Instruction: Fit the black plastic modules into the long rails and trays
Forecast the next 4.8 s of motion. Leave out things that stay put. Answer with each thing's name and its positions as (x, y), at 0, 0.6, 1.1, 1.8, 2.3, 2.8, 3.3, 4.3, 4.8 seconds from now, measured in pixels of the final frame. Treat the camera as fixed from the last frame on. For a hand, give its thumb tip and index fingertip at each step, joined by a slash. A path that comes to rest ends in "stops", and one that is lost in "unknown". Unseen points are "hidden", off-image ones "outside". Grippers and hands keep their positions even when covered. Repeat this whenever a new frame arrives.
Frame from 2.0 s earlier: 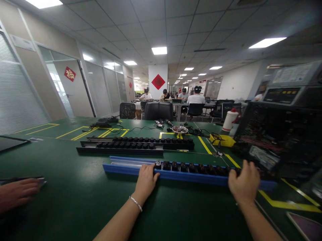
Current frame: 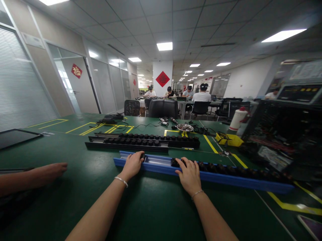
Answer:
black plastic module: (142, 157) (131, 155) (118, 153) (91, 162) (88, 166) (88, 166) hidden hidden hidden
black plastic module: (174, 163) (174, 163) (174, 163) (174, 163) (174, 163) (174, 161) (162, 159) (129, 152) (123, 153)
left hand: (141, 158)/(144, 153) (131, 156)/(133, 150) (117, 153)/(119, 148) (91, 161)/(91, 160) (160, 155)/(162, 149) (175, 165)/(175, 158) (162, 161)/(164, 157) (131, 156)/(132, 152) (124, 154)/(125, 151)

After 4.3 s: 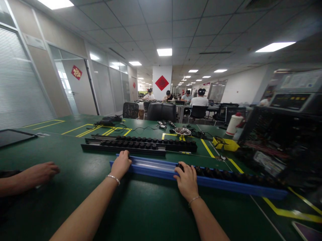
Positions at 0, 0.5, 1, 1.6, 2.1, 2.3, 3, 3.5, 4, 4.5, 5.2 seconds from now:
black plastic module: (126, 156) (119, 156) (102, 159) (94, 160) (90, 167) (90, 167) (90, 167) hidden hidden hidden hidden
black plastic module: hidden hidden hidden hidden (184, 168) (184, 168) (182, 167) (177, 166) (164, 164) (154, 163) (130, 159)
left hand: (128, 159)/(129, 155) (121, 158)/(121, 154) (104, 159)/(101, 157) (101, 159)/(99, 154) (172, 172)/(173, 164) (182, 173)/(180, 163) (186, 169)/(183, 166) (181, 169)/(177, 165) (166, 167)/(164, 162) (156, 165)/(155, 160) (131, 160)/(131, 157)
right hand: (177, 175)/(174, 173) (182, 176)/(179, 173) (181, 176)/(179, 173) (182, 176)/(179, 167) (195, 174)/(194, 163) (194, 174)/(193, 164) (192, 172)/(192, 164) stops

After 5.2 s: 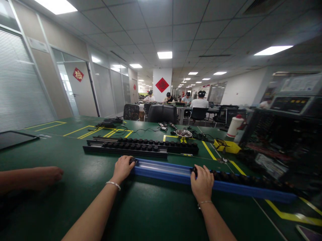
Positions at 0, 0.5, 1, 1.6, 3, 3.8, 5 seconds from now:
black plastic module: (132, 161) (121, 159) (103, 164) (100, 166) stops
black plastic module: (194, 171) (194, 171) (194, 171) (194, 171) (180, 169) (160, 165) (133, 163)
left hand: (133, 162)/(133, 159) (122, 160)/(122, 157) (104, 163)/(101, 164) (134, 161)/(136, 154) (183, 171)/(179, 169) (161, 167)/(159, 164) (135, 164)/(134, 161)
right hand: (194, 173)/(195, 166) (194, 172)/(195, 166) (194, 173)/(195, 167) (192, 173)/(195, 165) (188, 172)/(186, 167) (186, 172)/(184, 174) (184, 174)/(184, 178)

